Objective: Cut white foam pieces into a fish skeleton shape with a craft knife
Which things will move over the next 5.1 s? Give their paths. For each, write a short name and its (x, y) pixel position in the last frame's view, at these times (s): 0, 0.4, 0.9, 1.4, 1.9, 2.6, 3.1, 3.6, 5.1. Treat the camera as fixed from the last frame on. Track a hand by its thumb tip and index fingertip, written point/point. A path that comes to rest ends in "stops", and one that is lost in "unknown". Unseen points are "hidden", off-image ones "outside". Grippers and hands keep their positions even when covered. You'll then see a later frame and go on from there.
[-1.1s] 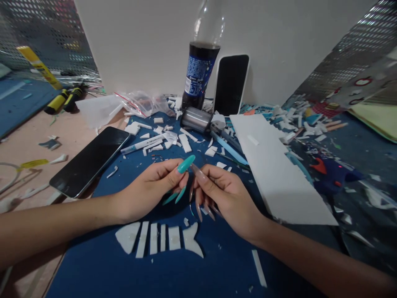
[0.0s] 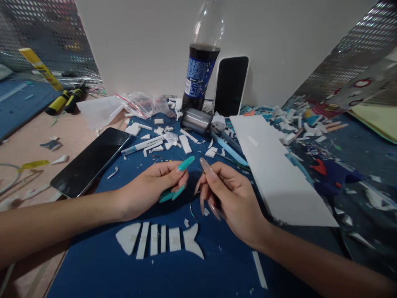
right hand: (204, 167)/(202, 184) (203, 170)/(202, 187) (202, 173)/(200, 191) (201, 174)/(200, 192) (202, 175)/(200, 192) (201, 175)/(201, 195) (201, 177)/(200, 195) (199, 177)/(199, 196) (204, 178)/(204, 200)

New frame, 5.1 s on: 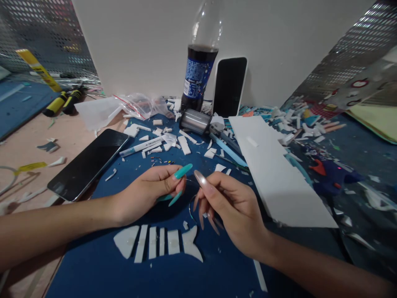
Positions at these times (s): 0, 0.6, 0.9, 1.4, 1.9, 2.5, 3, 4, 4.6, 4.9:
right hand: (202, 180)/(202, 202) (204, 181)/(202, 202) (201, 182)/(200, 202) (199, 182)/(200, 204) (194, 178)/(198, 199) (193, 179)/(194, 199) (194, 178)/(196, 198) (202, 173)/(201, 190) (202, 177)/(201, 196) (202, 179)/(202, 200)

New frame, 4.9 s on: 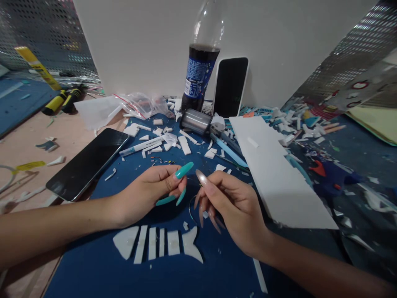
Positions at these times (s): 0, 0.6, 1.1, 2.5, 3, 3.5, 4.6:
thin beading wire: (194, 184) (194, 184) (192, 182) (193, 175) (190, 179) stops
left hand: (188, 172)/(180, 193) (189, 172)/(183, 192) (192, 175)/(181, 192) (190, 166)/(179, 187) (187, 165)/(180, 185) (184, 166)/(179, 186) (188, 166)/(178, 188)
right hand: (202, 179)/(202, 201) (201, 181)/(201, 202) (198, 182)/(199, 202) (204, 175)/(201, 193) (200, 177)/(198, 196) (198, 178)/(197, 196) (193, 179)/(194, 198)

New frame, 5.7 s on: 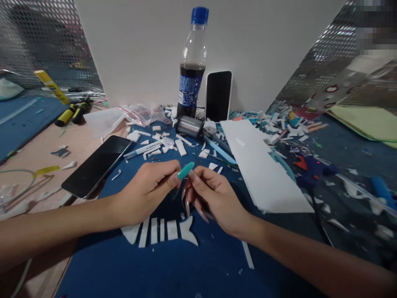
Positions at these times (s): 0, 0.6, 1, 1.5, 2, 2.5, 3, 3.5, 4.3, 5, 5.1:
thin beading wire: (187, 179) (188, 165) (190, 166) (192, 167) (193, 162) (192, 163) (191, 163) (191, 164) (191, 165) (183, 172) (182, 173)
left hand: (184, 171)/(171, 190) (165, 149)/(161, 167) (171, 163)/(162, 178) (161, 159)/(166, 155) (164, 161)/(167, 149) (161, 158)/(164, 146) (161, 156)/(165, 150) (159, 154)/(162, 154) (159, 165)/(161, 169) (182, 165)/(174, 180) (181, 165)/(174, 180)
right hand: (189, 171)/(191, 188) (194, 162)/(195, 180) (195, 165)/(184, 188) (195, 170)/(194, 188) (195, 165)/(194, 182) (195, 166)/(194, 184) (194, 166)/(193, 184) (193, 167)/(194, 185) (193, 167)/(195, 186) (189, 178)/(190, 200) (187, 180)/(190, 202)

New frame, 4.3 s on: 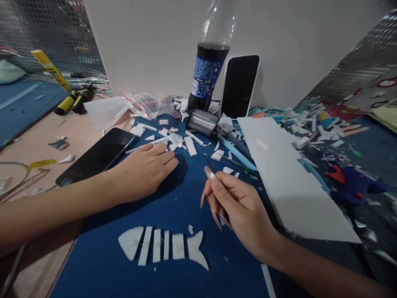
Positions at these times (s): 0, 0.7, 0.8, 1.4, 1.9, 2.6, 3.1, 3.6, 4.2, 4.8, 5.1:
thin beading wire: (205, 171) (196, 181) (194, 182) (198, 180) (195, 180) (191, 188) (191, 189) (190, 189) (189, 190) (194, 188) (195, 189)
left hand: (165, 166)/(167, 170) (194, 172)/(183, 189) (193, 172)/(182, 189) (180, 171)/(178, 182) (187, 170)/(179, 186) (192, 175)/(181, 185) (196, 178)/(179, 186) (195, 177)/(179, 187) (200, 181)/(178, 192) (198, 187)/(177, 203) (198, 188)/(182, 206)
right hand: (208, 175)/(208, 199) (204, 191)/(203, 218) (202, 193)/(202, 220) (206, 188)/(205, 212) (203, 194)/(204, 219) (200, 200)/(201, 230) (197, 199)/(198, 229) (197, 200)/(199, 230) (196, 199)/(200, 228) (199, 189)/(205, 212) (199, 191)/(206, 217)

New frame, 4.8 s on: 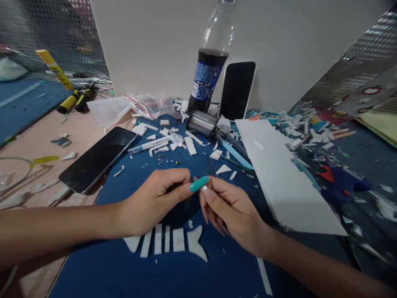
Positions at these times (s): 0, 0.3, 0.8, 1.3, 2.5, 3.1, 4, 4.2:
thin beading wire: (195, 184) (196, 184) (193, 182) hidden (215, 164) (213, 164) (207, 183) (204, 187)
left hand: (199, 182)/(178, 198) (198, 184)/(183, 200) (191, 176)/(180, 197) (193, 182)/(177, 199) (174, 160)/(177, 160) (178, 164)/(177, 164) (198, 172)/(189, 187) (195, 172)/(187, 184)
right hand: (200, 184)/(204, 206) (199, 186)/(206, 210) (197, 183)/(199, 205) (196, 189)/(203, 208) (219, 167)/(218, 187) (217, 166)/(217, 189) (220, 183)/(212, 203) (215, 188)/(212, 209)

